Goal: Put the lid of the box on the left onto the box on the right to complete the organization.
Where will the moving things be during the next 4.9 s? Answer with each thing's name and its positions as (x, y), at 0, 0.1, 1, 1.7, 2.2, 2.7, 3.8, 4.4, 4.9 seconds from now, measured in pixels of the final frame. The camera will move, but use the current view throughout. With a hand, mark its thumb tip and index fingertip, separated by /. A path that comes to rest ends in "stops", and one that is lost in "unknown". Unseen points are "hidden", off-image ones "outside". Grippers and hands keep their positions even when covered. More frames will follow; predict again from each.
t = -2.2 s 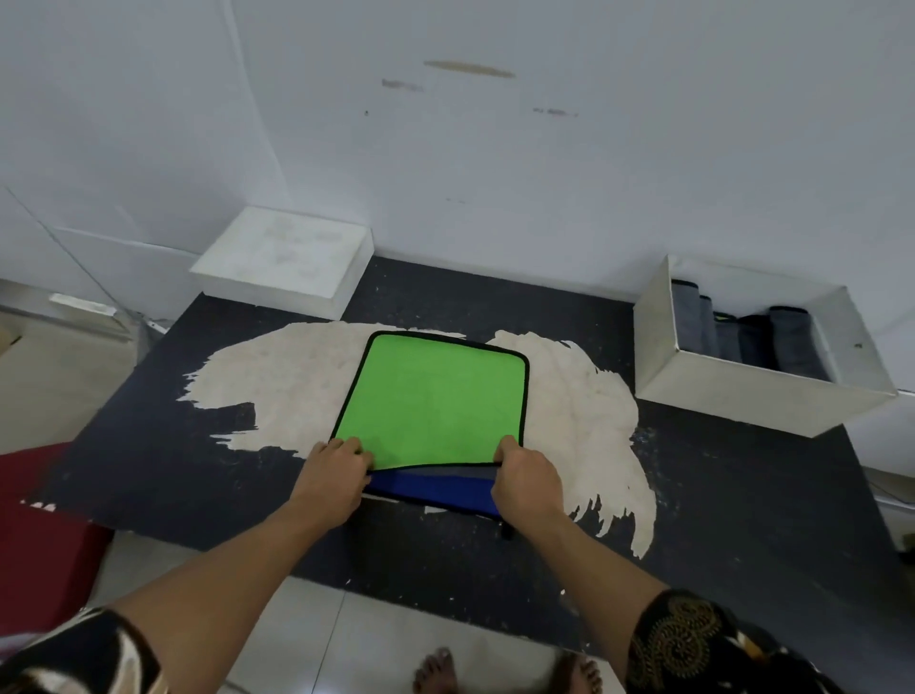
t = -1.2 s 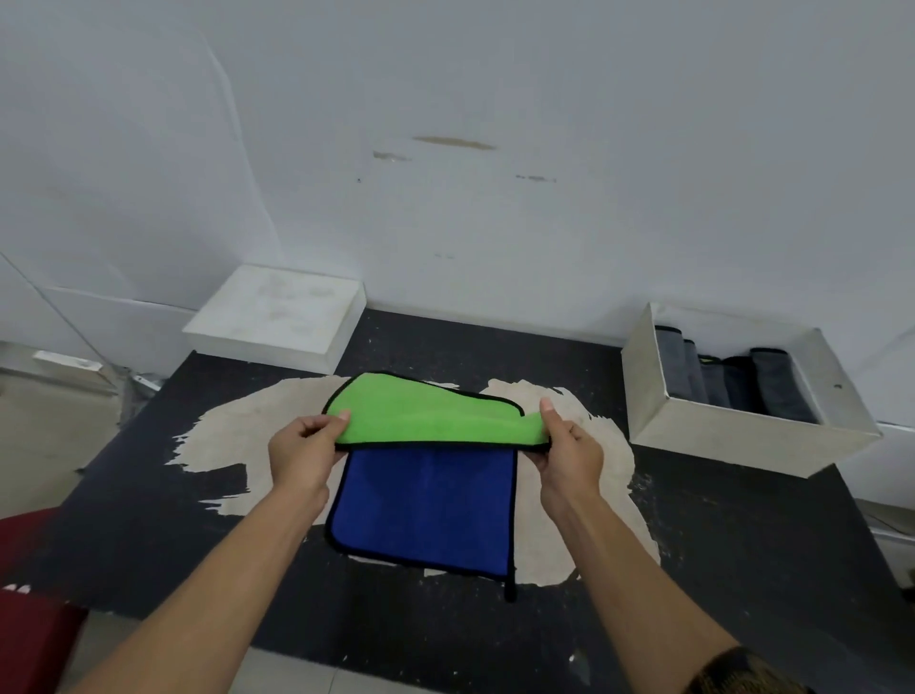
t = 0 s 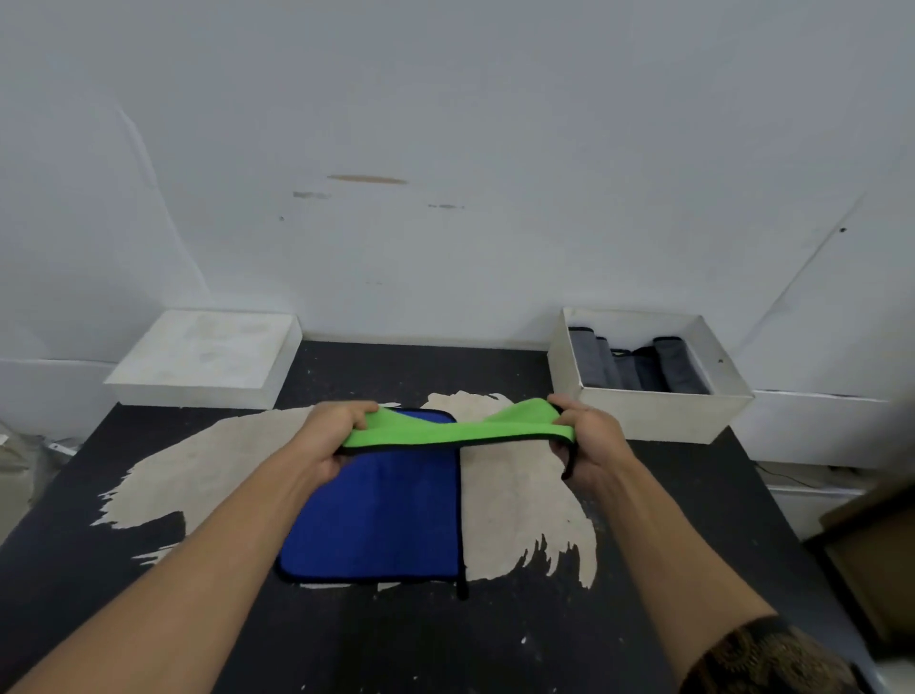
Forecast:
green and gray cloth: (457, 429) (490, 408) (586, 543) (590, 553) (589, 557) (597, 549) (602, 545) (601, 519) (584, 512)
left hand: (364, 429)/(385, 405) (403, 397)/(412, 374) (491, 595)/(505, 556) (552, 591)/(531, 530) (561, 611)/(533, 534) (570, 666)/(555, 618) (511, 608)/(516, 595) (508, 498)/(507, 494) (497, 477)/(493, 477)
right hand: (557, 430)/(546, 401) (592, 412)/(584, 379) (719, 634)/(704, 610) (624, 554)/(627, 501) (589, 536)/(600, 479) (633, 617)/(639, 577) (690, 624)/(684, 617) (672, 495)/(674, 492) (654, 480)/(654, 482)

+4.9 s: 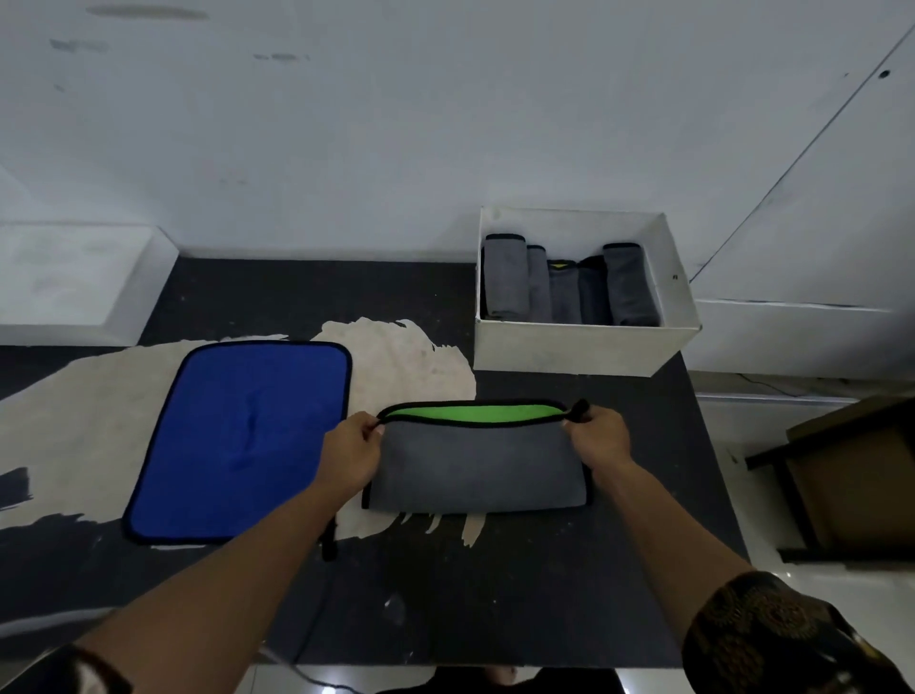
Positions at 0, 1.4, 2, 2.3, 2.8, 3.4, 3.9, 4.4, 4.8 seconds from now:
green and gray cloth: (478, 459) (467, 447) (472, 453) (472, 453) (501, 456) (497, 467) (467, 449) (451, 458) (453, 458)
left hand: (376, 425)/(377, 422) (437, 460)/(425, 402) (403, 474)/(394, 431) (386, 450)/(358, 427) (407, 436)/(406, 446) (481, 415)/(477, 423) (438, 421)/(443, 412) (415, 467)/(405, 430) (412, 460)/(408, 420)
right hand: (567, 421)/(567, 422) (477, 449)/(492, 410) (530, 459)/(558, 423) (559, 450)/(596, 447) (605, 454)/(605, 469) (547, 444)/(549, 432) (481, 498)/(497, 456) (486, 510)/(489, 468) (492, 516)/(484, 477)

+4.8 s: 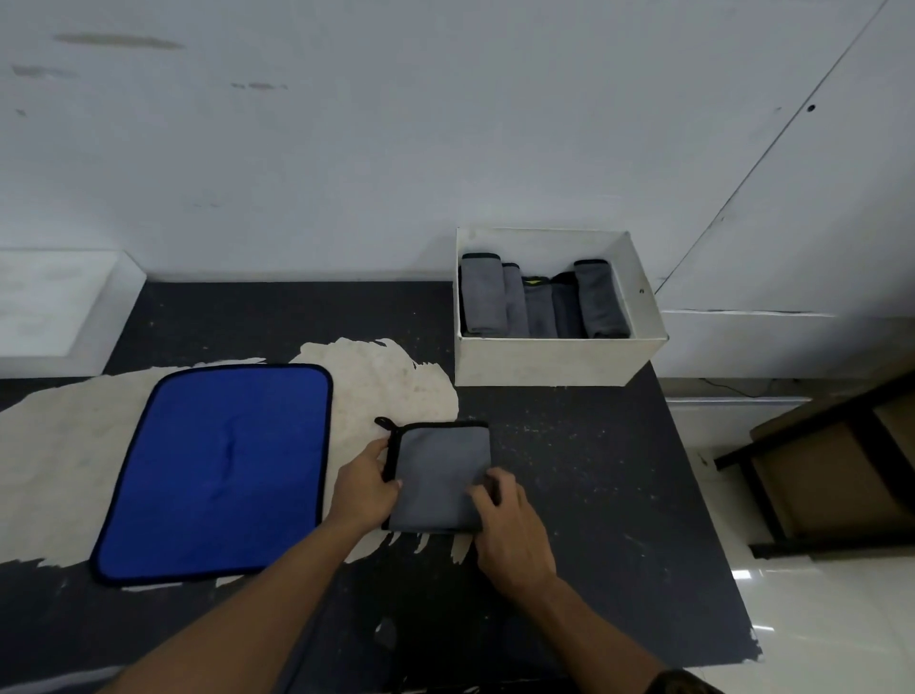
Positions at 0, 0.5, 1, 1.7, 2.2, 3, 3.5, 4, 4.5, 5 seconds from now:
green and gray cloth: (439, 475) (437, 476) (433, 476) (431, 476) (440, 477) (467, 476) (490, 481) (469, 494) (465, 477) (457, 469)
left hand: (398, 480)/(392, 439) (396, 484)/(386, 446) (418, 495)/(410, 444) (417, 498)/(404, 444) (418, 497)/(405, 446) (435, 479)/(421, 489) (476, 463)/(479, 447) (521, 448)/(489, 446) (458, 429)/(462, 437) (440, 427)/(446, 439)
right hand: (480, 531)/(470, 493) (466, 538)/(465, 503) (437, 500)/(453, 448) (443, 483)/(469, 430) (449, 503)/(485, 455) (506, 474)/(516, 473) (523, 480)/(536, 471) (490, 482)/(489, 465) (480, 527)/(482, 492) (453, 540)/(446, 488)

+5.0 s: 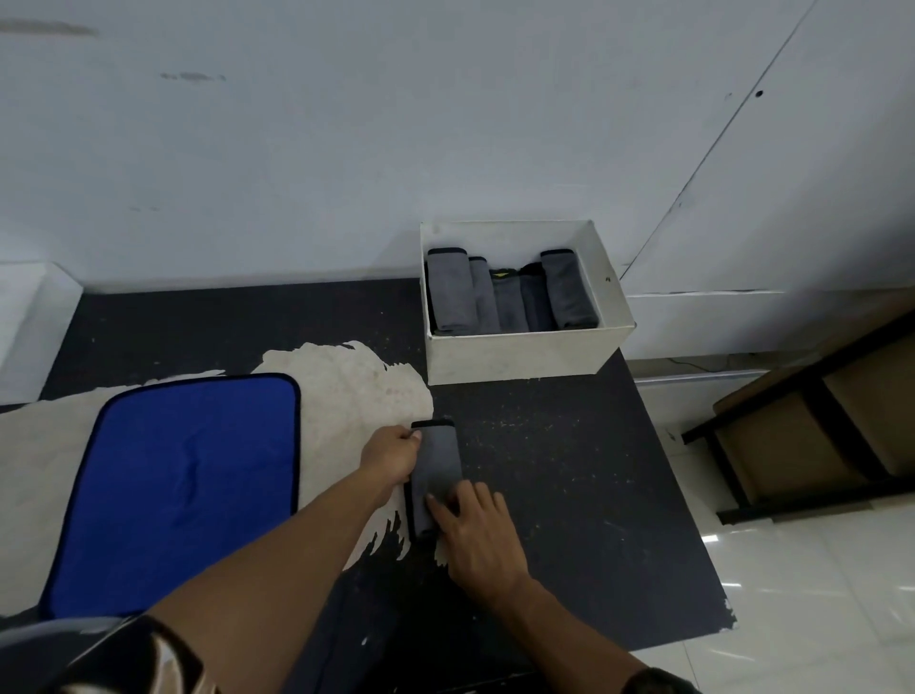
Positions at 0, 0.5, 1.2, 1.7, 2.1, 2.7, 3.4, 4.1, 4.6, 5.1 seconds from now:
green and gray cloth: (436, 471) (431, 476) (424, 480) (429, 478) (470, 405) (530, 300) (524, 310) (522, 301) (522, 290) (526, 287)
left hand: (416, 429)/(422, 441) (402, 444)/(406, 454) (422, 493)/(415, 450) (412, 498)/(404, 448) (442, 398)/(435, 371) (525, 277)/(525, 288) (526, 298)/(520, 287) (516, 314)/(522, 288) (531, 300)/(527, 283) (357, 434)/(336, 393)
right hand: (436, 543)/(426, 492) (427, 553)/(421, 521) (430, 507)/(415, 448) (418, 482)/(425, 471) (456, 401)/(464, 388) (541, 272)/(544, 266) (548, 303)/(554, 269) (545, 304)/(556, 281) (547, 305)/(550, 285) (424, 420)/(428, 380)

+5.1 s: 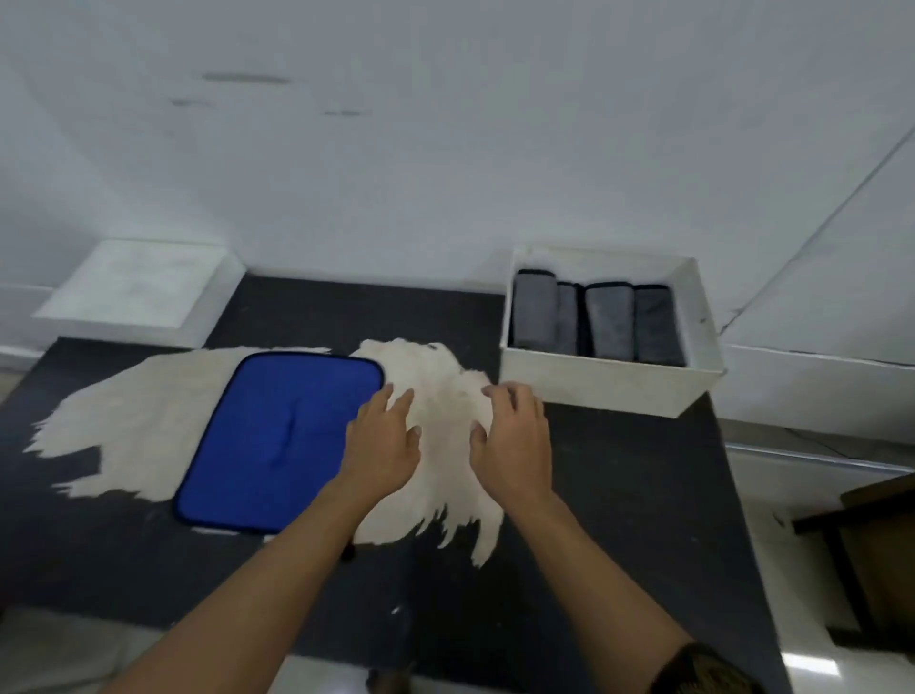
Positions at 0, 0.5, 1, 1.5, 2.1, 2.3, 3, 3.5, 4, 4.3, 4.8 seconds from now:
blue and gray cloth: (280, 439) (292, 442) (299, 441) (300, 441) (337, 341) (365, 376) (369, 458) (374, 454) (369, 473) (360, 477) (380, 454)
left hand: (415, 424)/(405, 385) (204, 538)/(200, 506) (191, 490)/(186, 497) (192, 469)/(191, 476) (193, 324)/(202, 297) (212, 384)/(225, 349) (276, 545)/(276, 513) (272, 558)/(288, 523) (240, 575)/(255, 571) (225, 561)/(237, 564) (280, 423)/(286, 422)
right hand: (475, 423)/(485, 388) (305, 559)/(324, 525) (330, 522)/(346, 507) (322, 478)/(330, 484) (395, 352)/(381, 317) (428, 401)/(415, 368) (378, 551)/(398, 515) (408, 547)/(410, 519) (406, 573)/(411, 563) (420, 551)/(408, 539) (446, 429)/(450, 425)

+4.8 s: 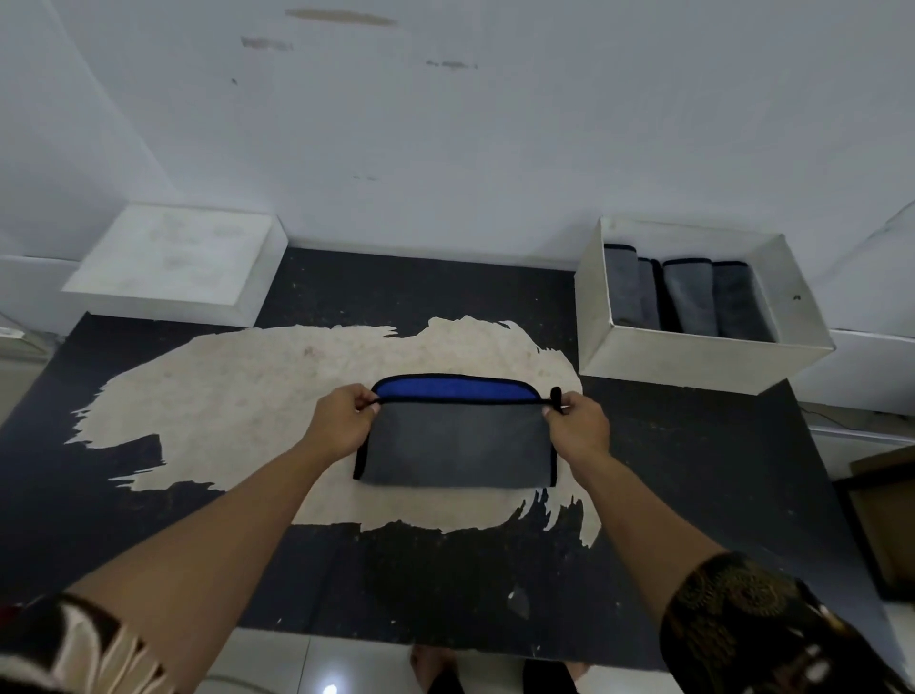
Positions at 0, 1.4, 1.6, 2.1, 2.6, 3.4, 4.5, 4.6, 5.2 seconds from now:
blue and gray cloth: (457, 434) (456, 423) (457, 423) (476, 462) (453, 460) (427, 464) (426, 464) (427, 465) (435, 460)
left hand: (373, 403)/(376, 401) (396, 442)/(371, 408) (384, 434)/(358, 423) (394, 474)/(381, 483) (483, 394)/(479, 425) (395, 455)/(386, 433) (425, 484)/(397, 431) (422, 486)/(400, 433) (456, 422)/(440, 430)
right hand: (548, 408)/(549, 404) (505, 442)/(535, 407) (529, 430)/(556, 415) (560, 467)/(564, 475) (465, 463)/(459, 440) (470, 517)/(456, 481) (434, 471)/(459, 423) (438, 472)/(462, 422) (447, 473)/(451, 463)

